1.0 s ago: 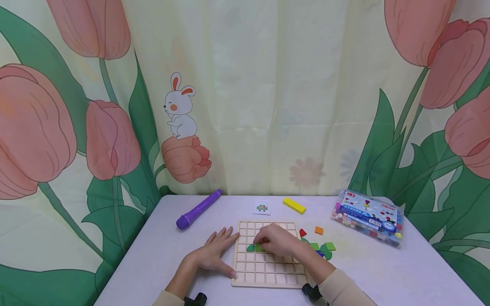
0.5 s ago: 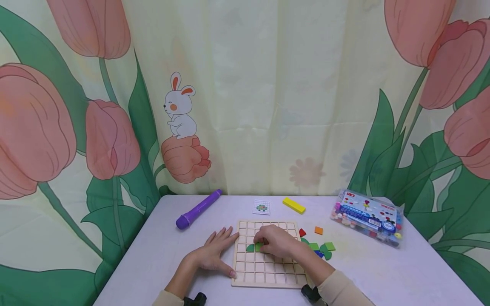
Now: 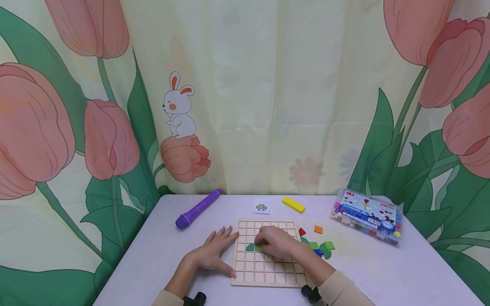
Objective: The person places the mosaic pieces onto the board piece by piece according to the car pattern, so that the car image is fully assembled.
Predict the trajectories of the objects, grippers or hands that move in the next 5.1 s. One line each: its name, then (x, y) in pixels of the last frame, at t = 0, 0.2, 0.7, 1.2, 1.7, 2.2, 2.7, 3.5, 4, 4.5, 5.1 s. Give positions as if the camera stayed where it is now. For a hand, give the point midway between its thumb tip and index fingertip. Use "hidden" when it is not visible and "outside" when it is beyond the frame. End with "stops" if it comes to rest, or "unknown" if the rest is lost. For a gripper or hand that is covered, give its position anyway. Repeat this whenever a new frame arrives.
orange square tile: (318, 229) (318, 229) (318, 229) (318, 229) (318, 228) (317, 228) (319, 228) (311, 225) (290, 228) (281, 234) (272, 244)
right hand: (258, 251) (260, 249) (274, 239) (293, 231) (310, 223) (317, 229) (319, 232) (310, 226) (293, 229) (283, 233) (271, 243)

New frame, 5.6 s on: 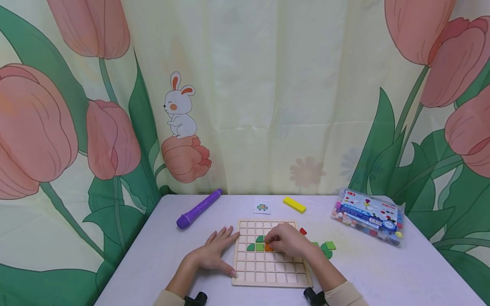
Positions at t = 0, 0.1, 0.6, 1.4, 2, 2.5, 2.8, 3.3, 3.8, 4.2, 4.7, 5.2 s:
red quarter-circle tile: (303, 231) (303, 231) (303, 231) hidden hidden (303, 229) (303, 229) (303, 230) (305, 230) (305, 232) (299, 225) (292, 228)
right hand: (269, 246) (269, 247) (269, 249) (283, 232) (295, 229) (303, 232) (304, 233) (303, 233) (306, 234) (306, 238) (300, 229) (291, 233)

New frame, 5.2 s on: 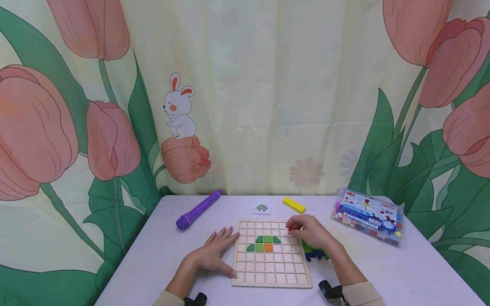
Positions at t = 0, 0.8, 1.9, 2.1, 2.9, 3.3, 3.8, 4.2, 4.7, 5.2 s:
red quarter-circle tile: (292, 229) (278, 247) stops
right hand: (291, 233) (278, 247) (276, 249) (276, 250) (293, 236) (303, 235) (305, 242) (305, 243) (306, 244) (305, 239)

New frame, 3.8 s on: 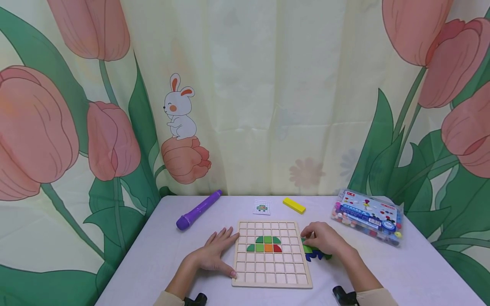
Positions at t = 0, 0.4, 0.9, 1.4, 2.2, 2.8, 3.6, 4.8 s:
dark green quarter-circle tile: (305, 241) (304, 240) (304, 241) (303, 237) (287, 242) (285, 247) stops
right hand: (305, 243) (305, 243) (306, 244) (305, 239) (288, 242) (286, 247) (286, 251) (301, 236)

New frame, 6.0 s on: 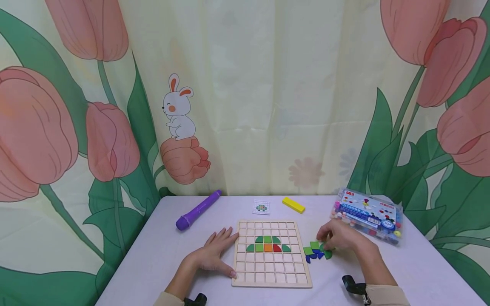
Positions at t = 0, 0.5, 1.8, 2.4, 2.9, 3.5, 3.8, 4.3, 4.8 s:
dark green quarter-circle tile: (323, 247) (322, 243) (281, 232) (258, 247) (251, 253) stops
right hand: (324, 246) (323, 246) (281, 235) (260, 248) (251, 255) stops

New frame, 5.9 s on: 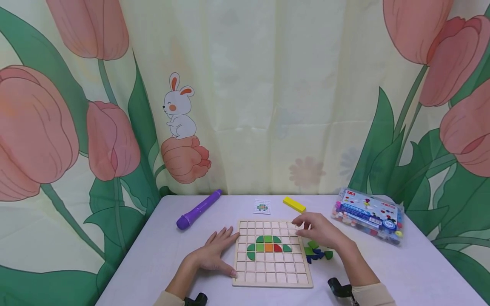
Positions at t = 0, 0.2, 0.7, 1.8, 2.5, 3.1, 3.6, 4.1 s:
light green square tile: (313, 245) (313, 245) (313, 244) (311, 242) (303, 231) (278, 239) (268, 244) (262, 251)
right hand: (297, 232) (306, 236) (315, 245) (313, 243) (303, 231) (279, 238) (270, 247) (264, 255)

